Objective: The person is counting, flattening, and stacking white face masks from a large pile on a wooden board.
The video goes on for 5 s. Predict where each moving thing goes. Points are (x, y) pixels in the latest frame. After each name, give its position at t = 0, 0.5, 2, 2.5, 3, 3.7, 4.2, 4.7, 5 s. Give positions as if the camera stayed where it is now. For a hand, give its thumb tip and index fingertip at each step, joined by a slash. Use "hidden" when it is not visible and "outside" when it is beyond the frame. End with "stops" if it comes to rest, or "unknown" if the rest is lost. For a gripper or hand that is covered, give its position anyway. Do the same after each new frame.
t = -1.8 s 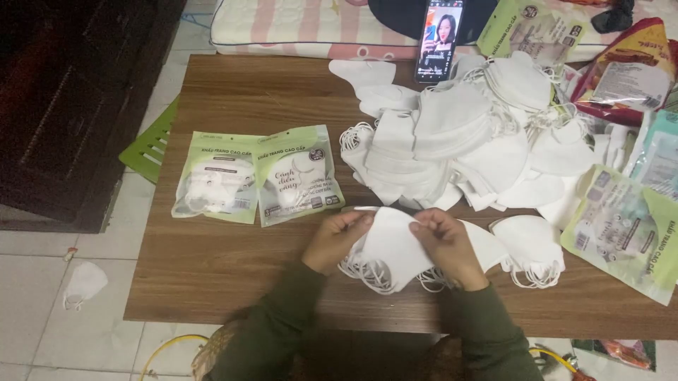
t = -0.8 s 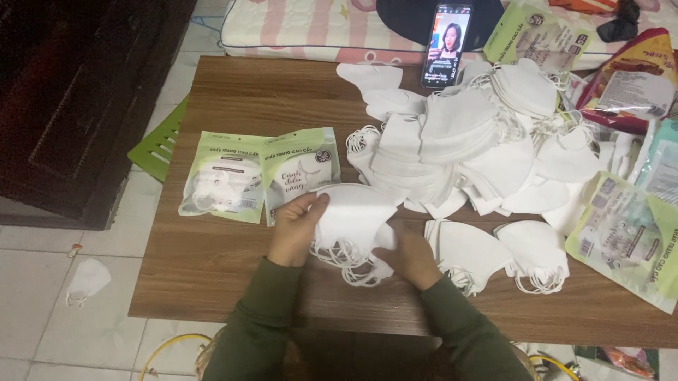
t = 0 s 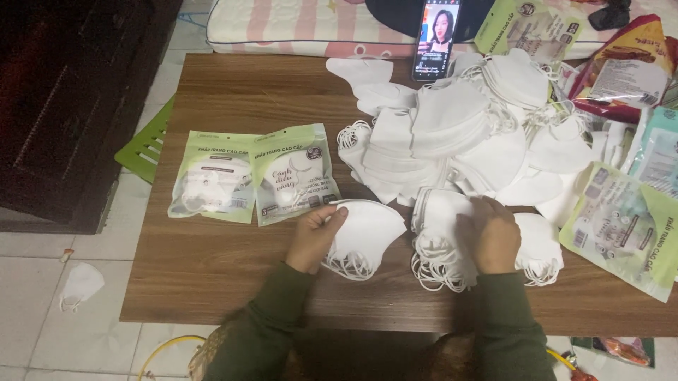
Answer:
stack of white face masks: (366, 235) (359, 234) (376, 244) (367, 234) (372, 244) (377, 244) (379, 244) (377, 241) (369, 235)
white face mask: (447, 218) (419, 230) hidden hidden hidden hidden hidden hidden hidden
white face mask: hidden hidden (442, 217) (444, 215) (394, 247) hidden hidden hidden hidden
white face mask: hidden hidden hidden hidden hidden hidden (441, 217) (445, 216) (428, 229)
left hand: (345, 211)/(350, 211) (351, 212)/(357, 215) (361, 218)/(366, 222) (354, 216)/(359, 218) (363, 221)/(369, 221) (363, 222)/(368, 221) (364, 221)/(369, 221) (364, 222)/(367, 222) (354, 216)/(358, 215)
right hand: (463, 217)/(473, 199) (430, 213)/(426, 212) (451, 222)/(468, 194) (468, 205)/(470, 198) (398, 234)/(399, 231) (439, 212)/(450, 197) (448, 225)/(469, 194) (459, 211)/(465, 205) (437, 227)/(439, 221)

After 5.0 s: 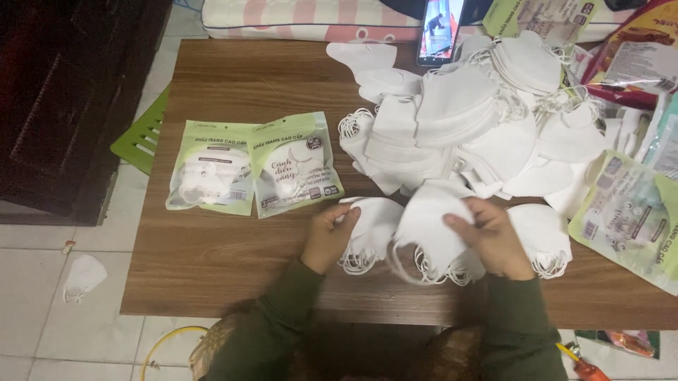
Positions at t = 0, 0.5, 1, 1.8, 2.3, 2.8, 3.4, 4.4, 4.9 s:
stack of white face masks: (371, 228) (381, 240) (385, 241) (379, 237) (383, 240) (383, 239) (392, 248) (385, 240) (389, 241)
white face mask: (432, 222) (394, 243) hidden hidden hidden hidden hidden hidden hidden
white face mask: hidden hidden hidden (447, 209) (396, 241) hidden hidden hidden hidden
white face mask: hidden hidden hidden hidden hidden hidden (443, 209) (404, 239) (397, 240)
left hand: (355, 208)/(360, 207) (370, 217)/(375, 216) (369, 216)/(372, 217) (362, 213)/(367, 213) (365, 214)/(371, 215) (370, 219)/(373, 217) (381, 228)/(383, 225) (372, 215)/(379, 212) (372, 214)/(381, 212)
right hand: (442, 219)/(444, 214) (396, 233)/(399, 231) (439, 207)/(453, 193) (474, 195)/(480, 189) (406, 219)/(408, 217) (405, 217)/(407, 210) (451, 218)/(469, 184) (416, 219)/(416, 217) (405, 222)/(408, 221)

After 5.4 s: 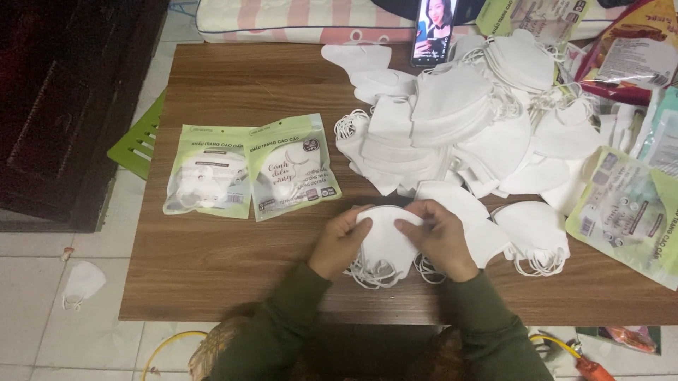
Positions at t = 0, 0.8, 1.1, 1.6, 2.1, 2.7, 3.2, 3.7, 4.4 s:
stack of white face masks: (385, 241) (342, 198) (346, 200) (350, 200) (350, 201) (356, 207) (363, 217) (374, 230) (379, 235)
small bundle of white face masks: hidden (367, 245) (363, 247) (367, 249) (371, 254) (440, 216) (451, 225) stops
white face mask: hidden hidden hidden hidden hidden hidden (451, 205) (387, 247) hidden
left hand: (369, 220)/(373, 207) (325, 196)/(330, 182) (329, 198)/(336, 185) (333, 201)/(340, 189) (332, 200)/(340, 189) (338, 204)/(346, 194) (347, 211)/(356, 202) (376, 222)/(379, 221) (366, 214)/(370, 219)
right hand: (397, 223)/(403, 214) (379, 240)/(391, 218) (376, 244)/(382, 230) (375, 247)/(383, 224) (379, 251)/(384, 225) (462, 213)/(476, 189) (475, 191)/(478, 186) (398, 226)/(395, 223) (447, 217)/(470, 186)

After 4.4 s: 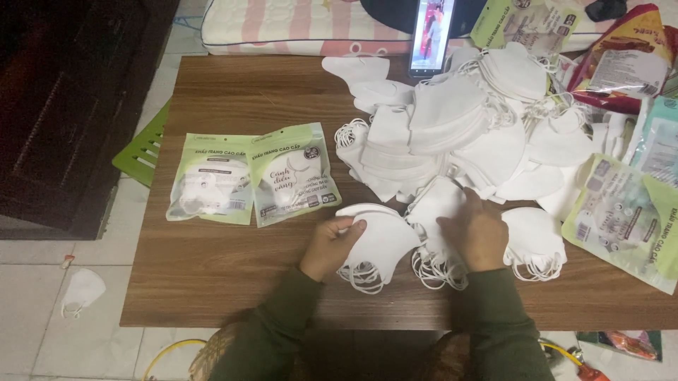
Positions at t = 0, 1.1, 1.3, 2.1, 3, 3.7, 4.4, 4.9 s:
white face mask: hidden (440, 209) (443, 207) (440, 209) (395, 248) hidden hidden hidden
right hand: (445, 223)/(467, 192) (461, 201)/(468, 198) (463, 199)/(477, 186) (457, 204)/(463, 199) (399, 229)/(401, 228) (389, 232)/(390, 229) (445, 218)/(468, 189) (448, 218)/(467, 194)

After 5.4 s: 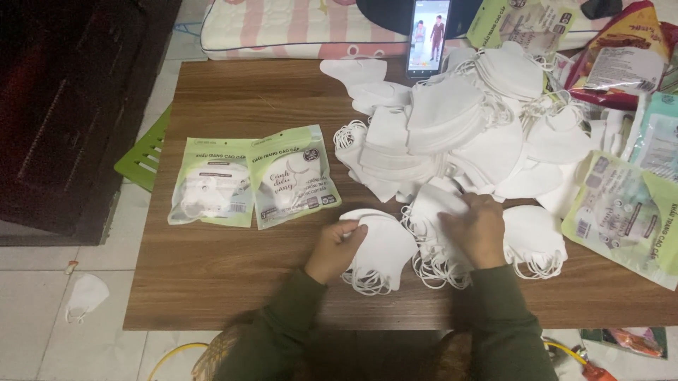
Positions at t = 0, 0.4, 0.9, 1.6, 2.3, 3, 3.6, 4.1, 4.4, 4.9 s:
white face mask: (440, 206) (436, 206) (395, 240) hidden hidden hidden hidden hidden hidden hidden
white face mask: hidden hidden hidden hidden (434, 212) (401, 247) (393, 249) hidden hidden hidden
left hand: (366, 225)/(373, 226) (360, 224)/(367, 225) (360, 219)/(368, 220) (366, 223)/(371, 224) (368, 226)/(372, 226) (365, 219)/(373, 220) (375, 226)/(383, 225) (382, 236)/(389, 221) (370, 232)/(381, 223) (365, 233)/(377, 224)
right hand: (444, 215)/(458, 199) (456, 203)/(458, 198) (402, 229)/(404, 228) (406, 218)/(413, 208) (448, 206)/(457, 197) (407, 228)/(405, 223) (394, 231)/(394, 228) (392, 238)/(395, 231) (421, 215)/(428, 204) (445, 218)/(459, 188)

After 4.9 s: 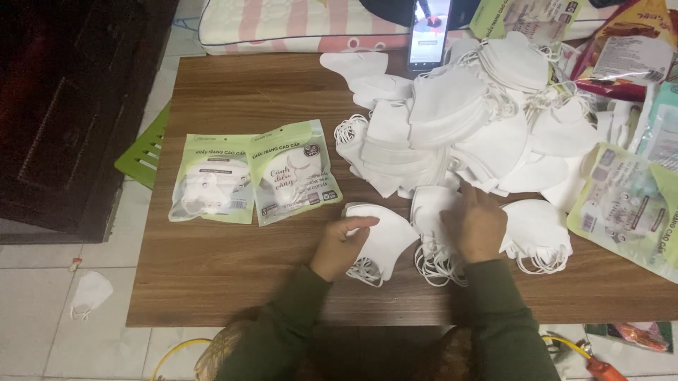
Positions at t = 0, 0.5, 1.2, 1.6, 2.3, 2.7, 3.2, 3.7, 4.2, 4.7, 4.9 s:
stack of white face masks: (382, 239) (383, 239) (383, 240) (376, 236) (383, 236) (380, 236) (366, 236) (382, 241) (343, 199) (349, 204) (346, 208)
white face mask: hidden hidden (435, 211) (434, 205) (387, 238) hidden hidden hidden hidden hidden hidden
white face mask: hidden hidden hidden hidden hidden (433, 212) (412, 229) (399, 241) hidden hidden hidden
small bundle of white face masks: hidden hidden hidden hidden hidden hidden hidden hidden (369, 237) (366, 246) (406, 225)
left hand: (366, 229)/(378, 220) (367, 230)/(379, 221) (369, 232)/(379, 223) (367, 222)/(373, 218) (365, 218)/(369, 220) (362, 219)/(369, 220) (360, 215)/(366, 217) (368, 217)/(379, 221) (320, 193)/(324, 191) (322, 190)/(330, 188) (322, 190)/(330, 189)
right hand: (447, 213)/(461, 182) (449, 215)/(463, 189) (445, 215)/(460, 197) (445, 203)/(450, 198) (440, 214)/(458, 189) (448, 205)/(453, 195) (425, 212)/(425, 207) (406, 223)/(407, 222) (385, 225)/(393, 211) (371, 245)/(379, 217) (406, 233)/(419, 201)

